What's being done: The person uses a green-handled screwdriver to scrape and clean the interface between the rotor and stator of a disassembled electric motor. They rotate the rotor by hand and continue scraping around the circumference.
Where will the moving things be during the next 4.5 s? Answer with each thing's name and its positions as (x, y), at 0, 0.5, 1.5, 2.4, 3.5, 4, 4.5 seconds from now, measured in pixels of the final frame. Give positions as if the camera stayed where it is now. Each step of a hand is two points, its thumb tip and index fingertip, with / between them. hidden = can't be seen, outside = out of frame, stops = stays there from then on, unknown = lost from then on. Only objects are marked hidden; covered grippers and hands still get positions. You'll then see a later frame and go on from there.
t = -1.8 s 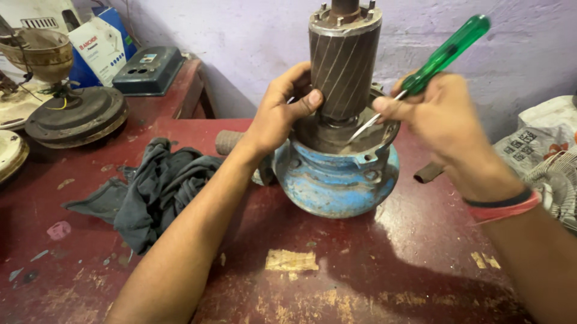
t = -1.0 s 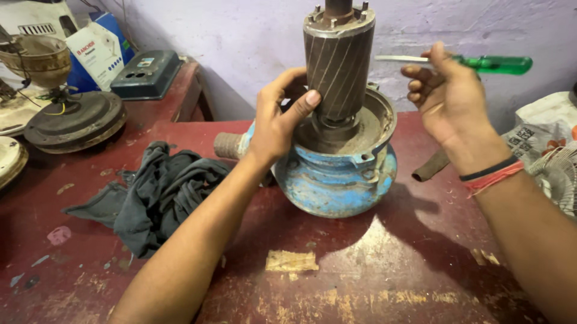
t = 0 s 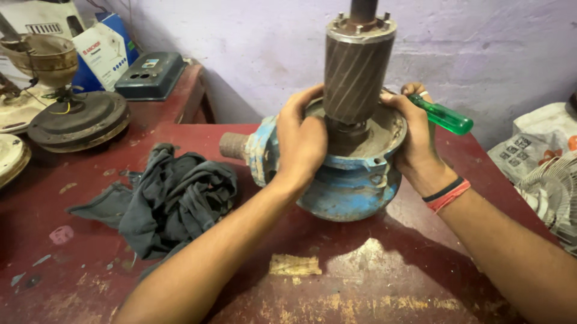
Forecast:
green-handled screwdriver: (424, 105) (436, 128) (438, 125) (426, 137) (471, 110) (462, 107) (451, 95)
left hand: (311, 121)/(325, 87) (309, 119)/(338, 90) (309, 118)/(321, 87) (300, 118)/(318, 87) (296, 115)/(313, 94) stops
right hand: (390, 97)/(405, 88) (403, 108)/(424, 109) (406, 114)/(420, 110) (397, 122)/(405, 120) (398, 124)/(389, 114) (406, 136)/(398, 122) (393, 138)/(391, 124)

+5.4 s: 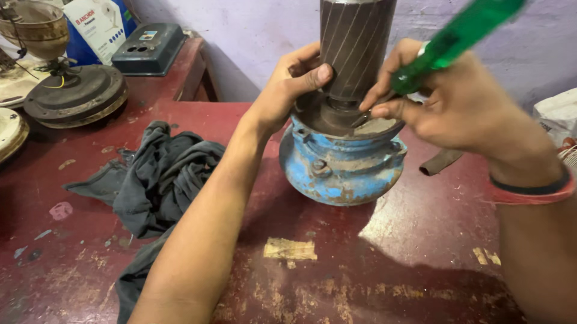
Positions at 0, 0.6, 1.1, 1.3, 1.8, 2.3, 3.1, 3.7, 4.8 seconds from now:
green-handled screwdriver: (424, 65) (405, 79) (425, 87) (416, 91) (419, 91) (433, 86) (420, 86) (440, 88) (430, 88)
right hand: (380, 104)/(383, 93) (377, 110)/(377, 97) (380, 111)/(388, 98) (382, 114)/(382, 103) (372, 113)/(376, 99) (380, 112)/(385, 97) (376, 113)/(384, 99) (387, 112)/(394, 99) (387, 115)/(392, 106)

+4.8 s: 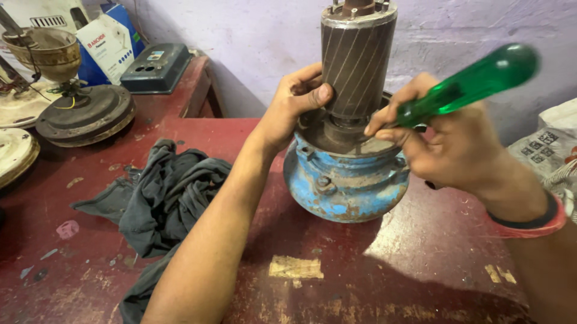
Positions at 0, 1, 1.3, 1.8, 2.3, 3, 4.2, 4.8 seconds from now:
green-handled screwdriver: (431, 104) (470, 127) (466, 123) (442, 125) (438, 134) (428, 147) (473, 128) (442, 148)
right hand: (390, 130)/(394, 122) (410, 152)/(406, 144) (417, 151)/(403, 141) (390, 144)/(382, 138) (380, 147)/(380, 144) (366, 145)/(366, 139) (423, 146)/(415, 142) (402, 159)/(397, 153)

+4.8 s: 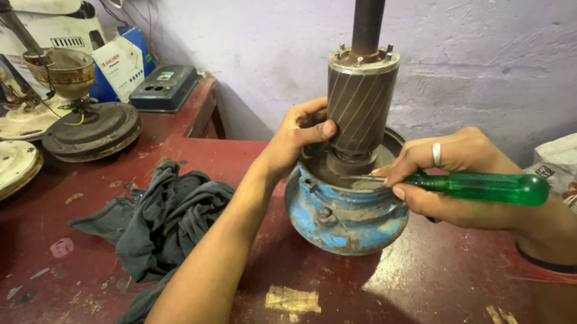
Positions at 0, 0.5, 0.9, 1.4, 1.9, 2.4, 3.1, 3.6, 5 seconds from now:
green-handled screwdriver: (442, 184) (454, 195) (441, 199) (421, 199) (424, 201) (435, 204) (427, 206) (404, 204) (422, 211)
right hand: (404, 192)/(398, 186) (390, 196)/(384, 189) (391, 201)/(389, 197) (388, 194)/(387, 190) (386, 201)/(388, 194) (382, 197)/(380, 190) (381, 195)/(387, 193) (367, 195)/(367, 188) (368, 197)/(371, 194)

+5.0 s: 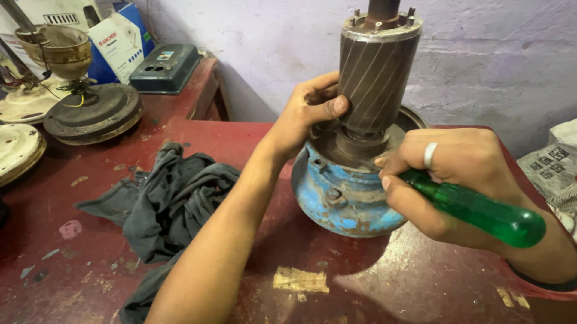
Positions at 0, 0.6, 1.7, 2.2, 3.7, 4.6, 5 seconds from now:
green-handled screwdriver: (440, 193) (403, 187) (464, 158) (441, 168) (467, 160) (410, 187) (428, 180)
left hand: (345, 101)/(361, 78) (345, 103)/(360, 77) (343, 102)/(358, 79) (344, 102)/(359, 80) (344, 101)/(360, 80) (343, 101)/(358, 78) (333, 122)/(346, 80)
right hand: (381, 179)/(385, 175) (371, 168)/(376, 167) (410, 167)/(400, 162) (396, 177)/(385, 165) (412, 174)/(404, 174) (377, 179)/(380, 175) (389, 176)/(384, 165)

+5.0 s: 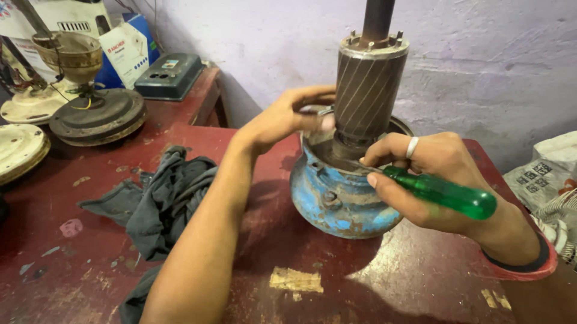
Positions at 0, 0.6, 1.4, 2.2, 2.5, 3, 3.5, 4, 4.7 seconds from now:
green-handled screwdriver: (417, 183) (408, 177) (407, 172) (400, 187) (390, 183) (400, 195) (430, 176) (443, 153) (433, 141)
blue motor housing with rotor: (355, 148) (354, 147) (355, 146) (354, 146) (352, 146) (351, 146) (353, 145) (370, 150) (375, 150)
left hand: (331, 129)/(343, 91) (305, 173)/(342, 111) (304, 174)/(344, 112) (305, 175)/(345, 113) (303, 176)/(345, 114) (304, 176)/(344, 114) (305, 174)/(346, 114) (369, 97)/outside (395, 101)/(378, 39)
right hand: (382, 178)/(377, 169) (387, 185)/(375, 169) (384, 178)/(374, 167) (378, 183)/(372, 176) (369, 180)/(366, 170) (365, 182)/(367, 175) (393, 174)/(388, 172) (408, 160)/(400, 158) (398, 148)/(392, 146)

